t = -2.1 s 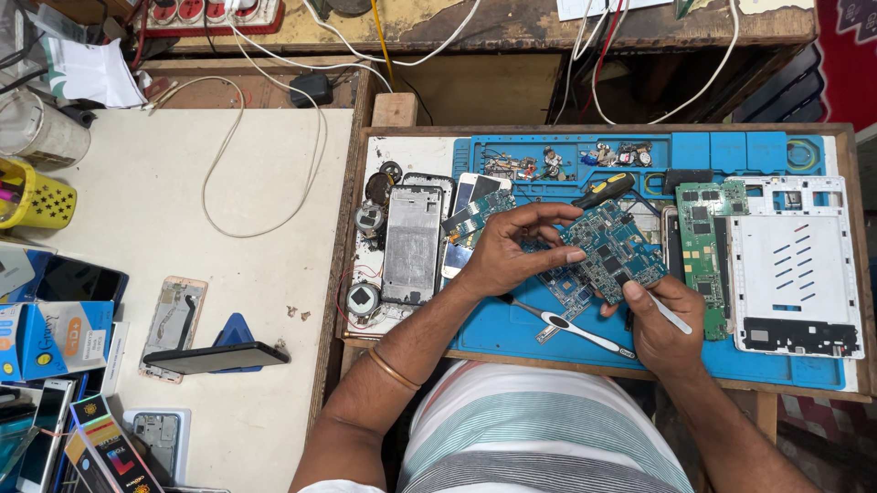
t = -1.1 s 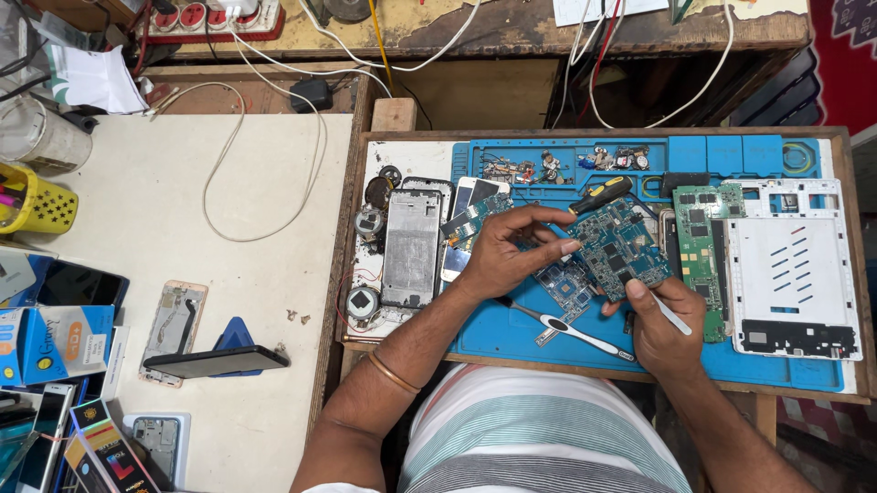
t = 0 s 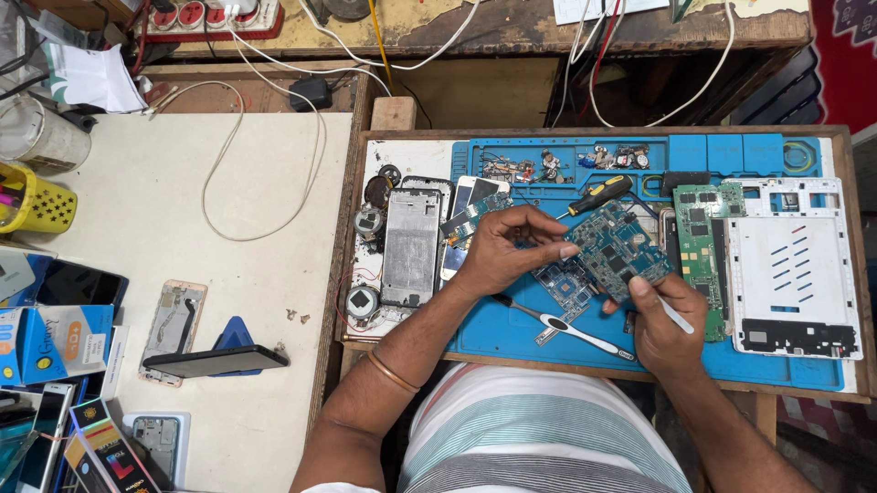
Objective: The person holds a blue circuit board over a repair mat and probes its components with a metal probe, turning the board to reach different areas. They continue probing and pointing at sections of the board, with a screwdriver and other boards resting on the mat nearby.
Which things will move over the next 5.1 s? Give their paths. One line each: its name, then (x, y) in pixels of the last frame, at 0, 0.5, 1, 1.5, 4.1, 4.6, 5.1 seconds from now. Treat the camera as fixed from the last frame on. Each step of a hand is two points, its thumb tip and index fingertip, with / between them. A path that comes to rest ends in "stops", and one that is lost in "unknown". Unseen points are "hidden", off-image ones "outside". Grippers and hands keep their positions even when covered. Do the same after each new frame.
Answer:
blue circuit board: (618, 251) (623, 260) (622, 253) (625, 253) (581, 277) (589, 277) (598, 259)
silver metal probe: (667, 308) (682, 307) (681, 307) (680, 306) (636, 314) (645, 313) (657, 311)
left hand: (564, 254)/(561, 238) (569, 287)/(558, 272) (570, 271)/(576, 233) (573, 273)/(579, 237) unknown
right hand: (639, 281)/(620, 275) (658, 271)/(638, 280) (655, 273)/(633, 272) (655, 273)/(635, 275) (605, 299)/(592, 296) (615, 295)/(599, 299) (629, 286)/(609, 298)

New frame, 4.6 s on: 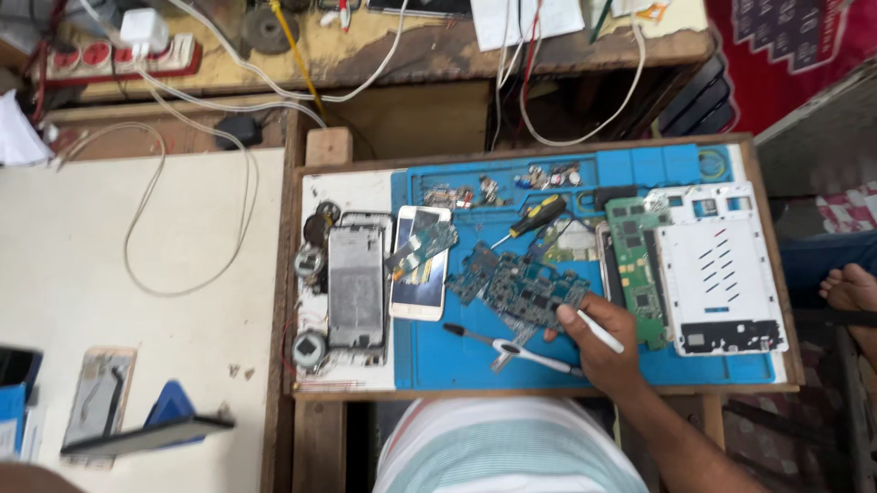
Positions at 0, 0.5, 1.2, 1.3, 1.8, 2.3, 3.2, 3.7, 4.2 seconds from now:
blue circuit board: (537, 294) (544, 275) (556, 273) (546, 281) (517, 249) (516, 256) stops
silver metal probe: (593, 325) (604, 322) (627, 310) (623, 311) (597, 302) (589, 308) (593, 303) (600, 294) (587, 303)
right hand: (563, 311)/(550, 315) (576, 299)/(559, 313) (595, 281)/(571, 286) (590, 283)/(565, 288) (595, 299)/(587, 273) (577, 300)/(568, 284) (583, 299)/(573, 279) (592, 289)/(579, 270) (577, 298)/(564, 278)

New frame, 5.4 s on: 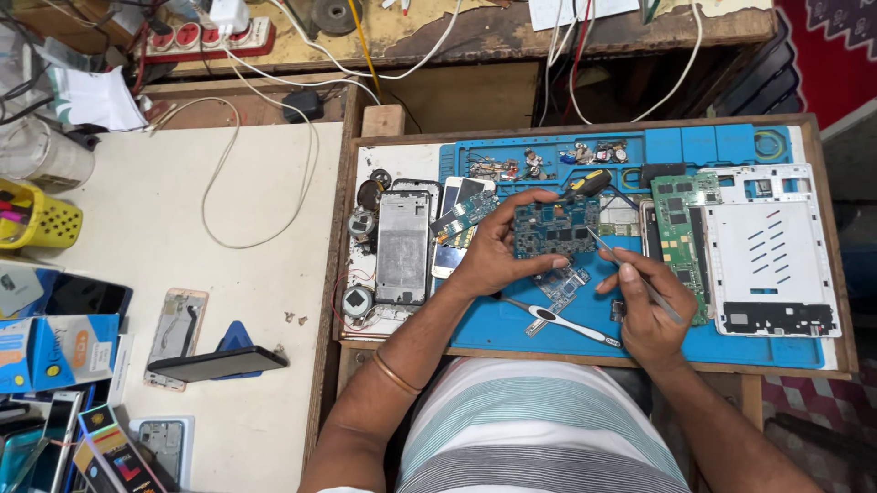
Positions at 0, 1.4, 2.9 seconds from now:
blue circuit board: (555, 227) (553, 226) (572, 265)
left hand: (561, 266)/(554, 199) (557, 264)/(554, 191) (563, 302)/(579, 234)
right hand: (626, 271)/(617, 253) (634, 269)/(620, 253) (595, 315)/(615, 238)

